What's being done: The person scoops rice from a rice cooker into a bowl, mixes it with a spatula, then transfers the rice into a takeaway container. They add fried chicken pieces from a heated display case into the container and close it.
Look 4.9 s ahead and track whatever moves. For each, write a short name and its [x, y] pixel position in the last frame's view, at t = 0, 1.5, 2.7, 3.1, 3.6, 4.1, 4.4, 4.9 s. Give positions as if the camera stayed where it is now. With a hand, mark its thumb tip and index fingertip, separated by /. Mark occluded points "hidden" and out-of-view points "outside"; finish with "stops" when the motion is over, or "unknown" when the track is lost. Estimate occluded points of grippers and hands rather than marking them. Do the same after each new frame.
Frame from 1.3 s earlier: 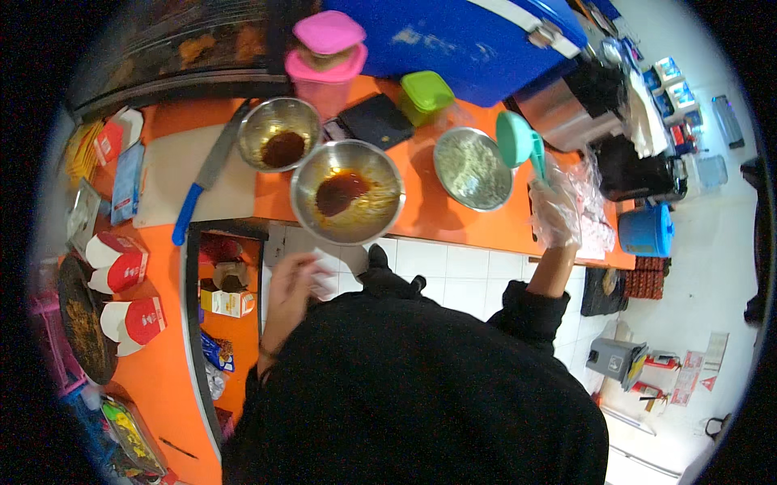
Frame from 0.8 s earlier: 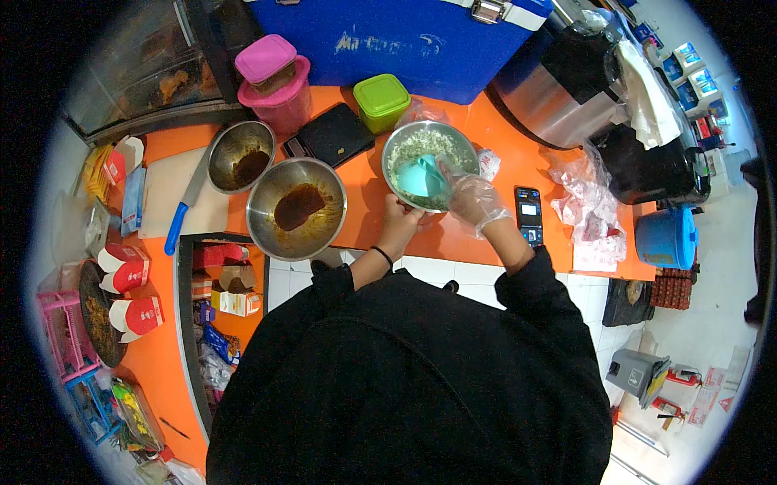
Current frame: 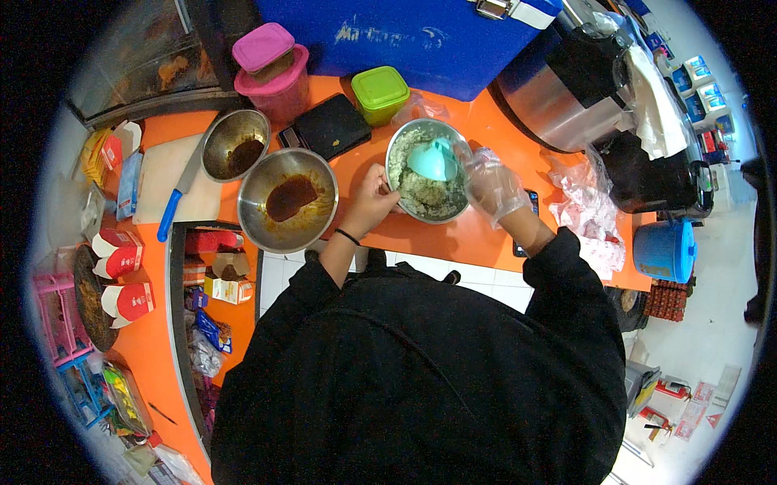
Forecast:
teal plastic rice scoop: [435, 160] [351, 113] [109, 261] [94, 293] [127, 307] [109, 281] [97, 253] [110, 246]
steel rice bowl: [430, 172] [409, 152] stops
red and white takeaway box: [128, 302] [128, 302] [114, 309] [108, 312] [130, 303] [123, 310] [107, 312] [117, 317]
left hand: [400, 190]/[393, 181] [336, 210]/[330, 182] [129, 311]/[128, 294] [128, 315]/[123, 302] [153, 305]/[145, 300] [138, 314]/[142, 297] [134, 318]/[132, 306] [154, 306]/[138, 310]
right hand: [479, 179]/[465, 147] [391, 166]/[390, 184] [103, 240]/[106, 236] [86, 270]/[86, 266] [125, 291]/[129, 283] [104, 270]/[117, 267] [99, 237]/[92, 227] [110, 236]/[113, 228]

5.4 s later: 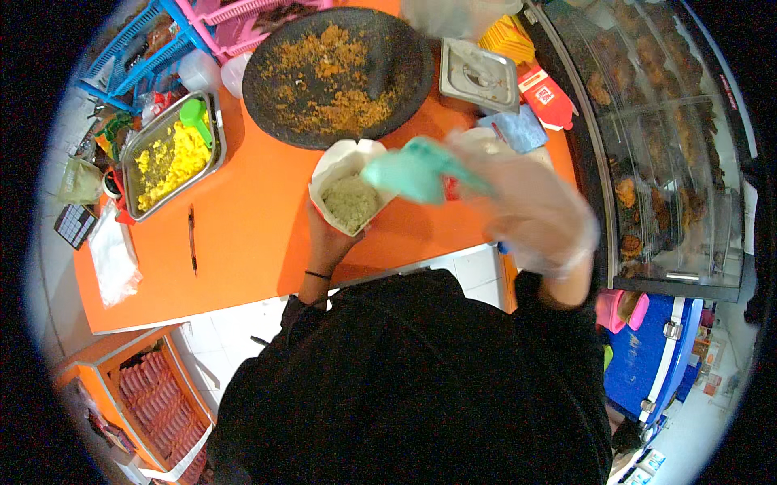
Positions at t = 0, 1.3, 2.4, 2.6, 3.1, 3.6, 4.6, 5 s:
teal plastic rice scoop: [415, 171] [483, 67] stops
red and white takeaway box: [351, 189] [278, 193] [320, 204] [320, 204] hidden hidden hidden hidden
red and white takeaway box: [471, 155] [397, 155] [339, 169] [339, 169] [339, 169] hidden hidden hidden
sliding glass door: [674, 176] [674, 176] [693, 170] [680, 110] [667, 81] stops
left hand: [371, 215]/[335, 176] [292, 211]/[275, 200] [485, 262]/[480, 245] [501, 242]/[496, 226] [542, 203]/[544, 194] [634, 182]/[634, 181] [673, 166]/[669, 162] [675, 171]/[671, 168]
right hand: [477, 187]/[469, 165] [421, 175]/[424, 173] [668, 201]/[685, 202] [658, 150]/[676, 150] [669, 143]/[671, 142] [685, 179]/[685, 176] [670, 169]/[676, 169] [670, 175]/[675, 170]

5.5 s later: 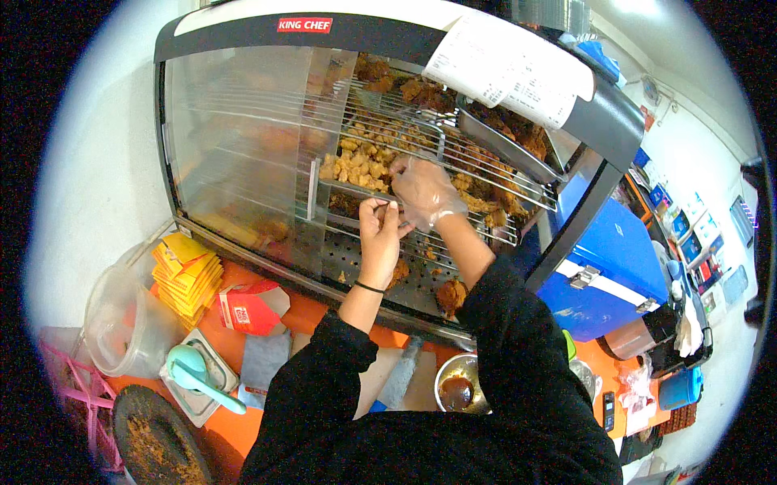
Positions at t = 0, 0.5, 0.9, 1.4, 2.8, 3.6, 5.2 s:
handful of fried chicken pieces: hidden [401, 181] [476, 222] [460, 385] stops
left hand: [393, 201]/[389, 201] [388, 206]/[386, 201] [379, 227]/[375, 216] [364, 332]/[367, 317] [326, 352]/[327, 343] [323, 359]/[324, 349] [330, 369]/[331, 356]
right hand: [402, 182]/[398, 178] [393, 193]/[386, 180] [469, 226]/[464, 215] [488, 380]/[486, 365] [394, 189]/[392, 174] [401, 166]/[398, 161] [407, 192]/[404, 185]

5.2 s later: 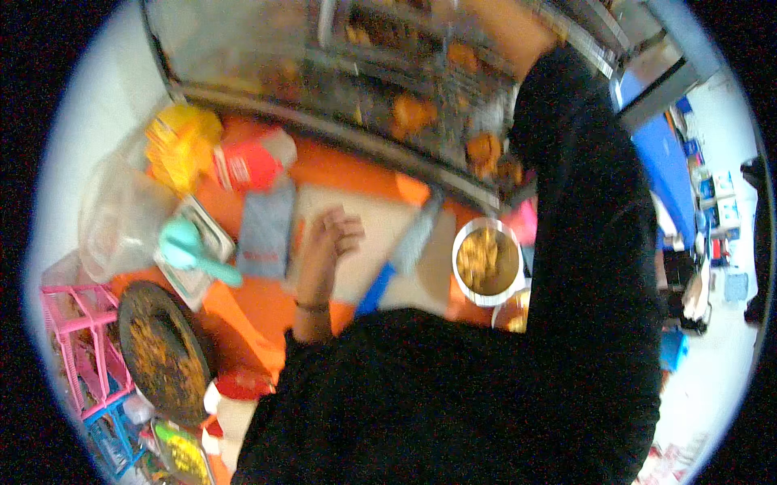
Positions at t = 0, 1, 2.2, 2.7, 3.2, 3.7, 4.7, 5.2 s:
small steel mixing bowl: [488, 261] [488, 261] [483, 259] [478, 256] [447, 259] [445, 256] stops
handful of fried chicken pieces: [478, 256] [478, 256] [462, 259] [456, 253] [428, 263] [424, 258] [430, 253] [434, 254]
left hand: [336, 223]/[339, 209] [346, 227]/[349, 215] [456, 265]/[448, 261] [448, 259]/[442, 252] [414, 271]/[411, 261] [413, 268]/[406, 263] [412, 260]/[405, 258] [420, 266]/[419, 250]
right hand: [444, 27]/[441, 21] [458, 21]/[461, 5] [469, 258]/[465, 234] [461, 255]/[454, 239] [427, 261]/[416, 243] [427, 269]/[423, 244] [439, 259]/[427, 229] [441, 265]/[428, 237]

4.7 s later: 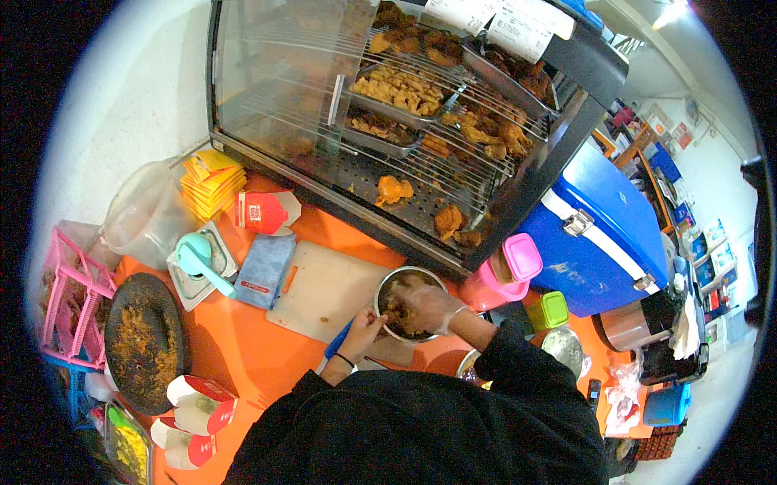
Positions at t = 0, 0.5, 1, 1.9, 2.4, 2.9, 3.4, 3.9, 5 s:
small steel mixing bowl: [412, 304] [413, 310] [415, 319] [243, 426] [127, 451] [128, 433] [129, 423] [130, 424] [133, 416]
handful of fried chicken pieces: [402, 310] [405, 312] [406, 325] [248, 427] [135, 446] [132, 449] [141, 431] [167, 436] [186, 439]
left hand: [385, 315]/[379, 315] [392, 323]/[394, 311] [393, 348]/[401, 334] [258, 447]/[263, 422] [147, 469]/[131, 445] [143, 455]/[126, 433] [144, 447]/[116, 427] [146, 448]/[114, 432] [150, 450]/[118, 433]
right hand: [409, 316]/[400, 290] [410, 321]/[401, 297] [410, 327]/[393, 304] [241, 407]/[215, 401] [145, 439]/[122, 439] [121, 439]/[105, 427] [147, 435]/[133, 421] [169, 436]/[150, 422] [157, 430]/[146, 430]

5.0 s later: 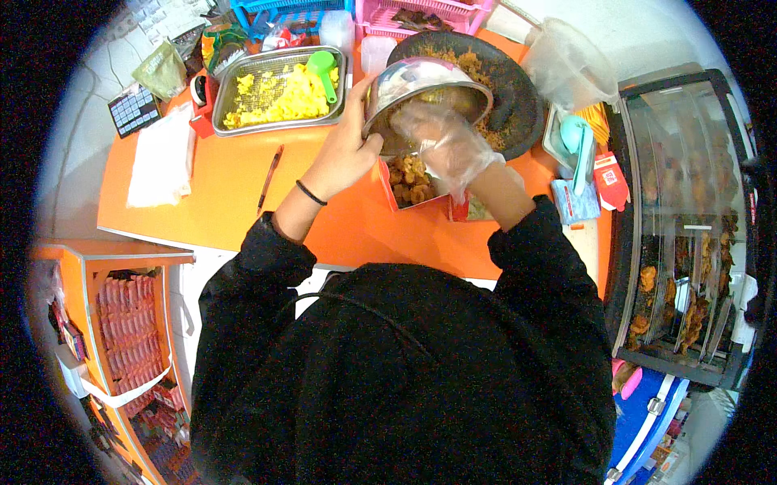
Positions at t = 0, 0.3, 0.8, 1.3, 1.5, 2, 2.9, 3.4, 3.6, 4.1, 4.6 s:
small steel mixing bowl: [427, 105] [389, 96] [335, 200] [344, 211] stops
large steel bowl with red sauce: [567, 406] [567, 406] [567, 406] [567, 406] [567, 406] [567, 406] [567, 406] [549, 404] [558, 381] [595, 368] [611, 365]
light blue flat packet: [575, 200] [575, 200] [575, 200] [575, 200] [575, 200] [575, 200] [575, 200] [574, 193] [567, 191] [600, 268] [601, 319]
left hand: [372, 134]/[369, 78] [350, 130]/[337, 93] [309, 219]/[313, 208] [399, 245]/[345, 177] [332, 203]/[284, 160] [302, 199]/[267, 168] [548, 225]/[565, 193] [557, 203]/[565, 169] [555, 202]/[562, 178] [581, 254]/[591, 241] [580, 304]/[601, 292]
right hand: [418, 143]/[400, 124] [431, 168]/[421, 164] [431, 157]/[422, 149] [358, 142]/[351, 120] [329, 173]/[324, 148] [318, 257]/[309, 211] [549, 434]/[543, 441] [524, 430]/[522, 427] [536, 411]/[536, 407] [596, 384]/[602, 381] [594, 328]/[599, 311]

